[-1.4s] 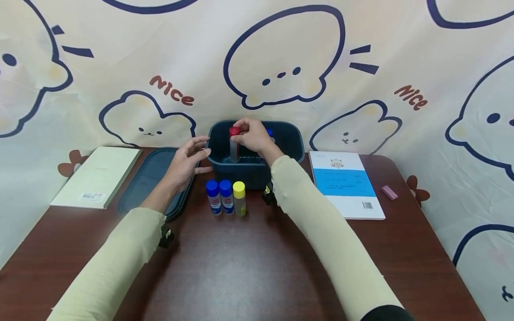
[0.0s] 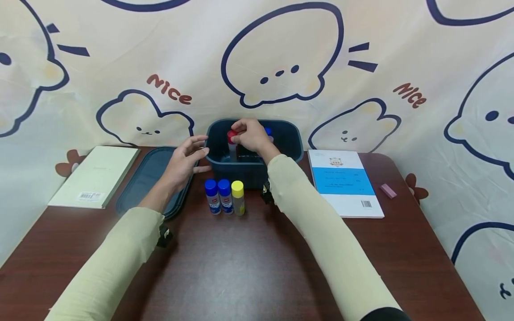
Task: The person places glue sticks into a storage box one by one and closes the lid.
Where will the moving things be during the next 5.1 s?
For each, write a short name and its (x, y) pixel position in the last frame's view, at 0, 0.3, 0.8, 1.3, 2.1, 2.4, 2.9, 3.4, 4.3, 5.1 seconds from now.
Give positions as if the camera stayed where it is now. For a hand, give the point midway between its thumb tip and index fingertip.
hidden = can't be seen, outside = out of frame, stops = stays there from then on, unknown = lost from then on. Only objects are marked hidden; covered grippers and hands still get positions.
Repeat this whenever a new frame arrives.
right hand: (226, 133) (226, 132) (231, 126) (236, 127) (238, 140) (238, 147) (232, 161) (231, 173) (227, 188) (231, 185)

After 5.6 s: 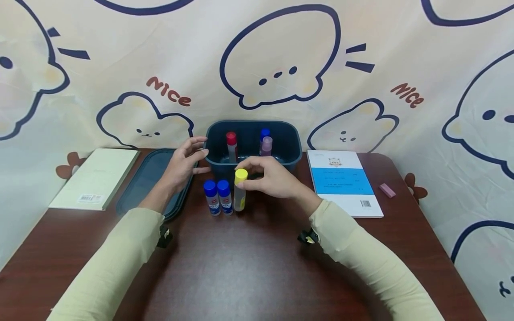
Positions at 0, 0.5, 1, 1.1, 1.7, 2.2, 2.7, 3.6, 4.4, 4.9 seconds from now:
yellow-capped glue stick: (240, 190) (240, 176) (241, 161) (240, 158) (242, 144) (240, 146) (235, 148) (233, 151) stops
right hand: (232, 177) (233, 163) (237, 146) (239, 143) (247, 132) (238, 134) (227, 137) (224, 142) (223, 150) (222, 149)

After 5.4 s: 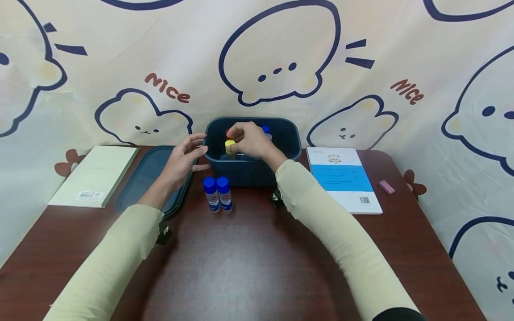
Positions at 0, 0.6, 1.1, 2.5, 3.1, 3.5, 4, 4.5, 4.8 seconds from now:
right hand: (222, 142) (227, 141) (229, 145) (217, 169) (215, 179) (215, 183) (214, 185) (217, 183) (219, 180)

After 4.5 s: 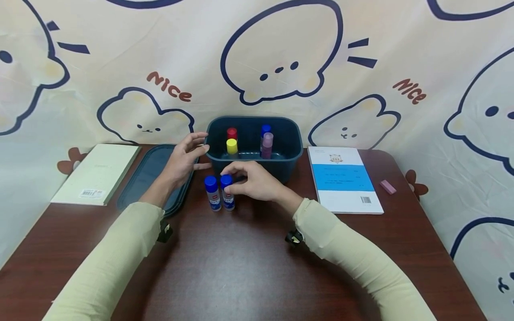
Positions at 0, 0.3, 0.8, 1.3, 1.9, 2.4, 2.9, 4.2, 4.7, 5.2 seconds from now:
blue-capped glue stick: (228, 193) (229, 192) (231, 181) (234, 165) (238, 151) (244, 136) (253, 134) (248, 137) stops
right hand: (218, 182) (220, 179) (222, 168) (230, 149) (241, 132) (252, 120) (254, 119) (242, 123) (238, 121) (236, 122)

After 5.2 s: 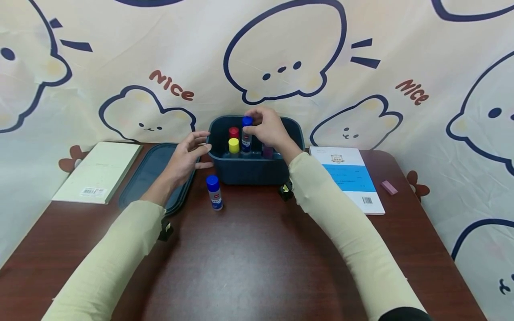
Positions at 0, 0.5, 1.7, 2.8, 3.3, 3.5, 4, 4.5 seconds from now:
right hand: (239, 122) (237, 125) (235, 136) (237, 132) (239, 131) (240, 130) (239, 132) (233, 139)

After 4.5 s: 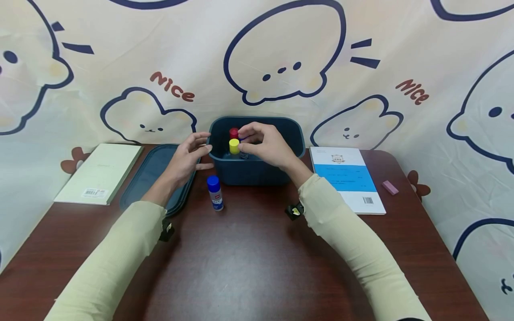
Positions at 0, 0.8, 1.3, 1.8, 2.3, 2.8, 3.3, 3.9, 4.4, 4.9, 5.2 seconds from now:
blue-capped glue stick: (215, 193) (215, 193) (215, 193) (215, 193) (215, 193) (216, 193) (217, 190) (219, 178) (222, 165) (231, 151) (237, 144)
right hand: (233, 139) (225, 149) (216, 162) (211, 171) (205, 179) (206, 182) (208, 177) (213, 163) (224, 151) (238, 136) (245, 131)

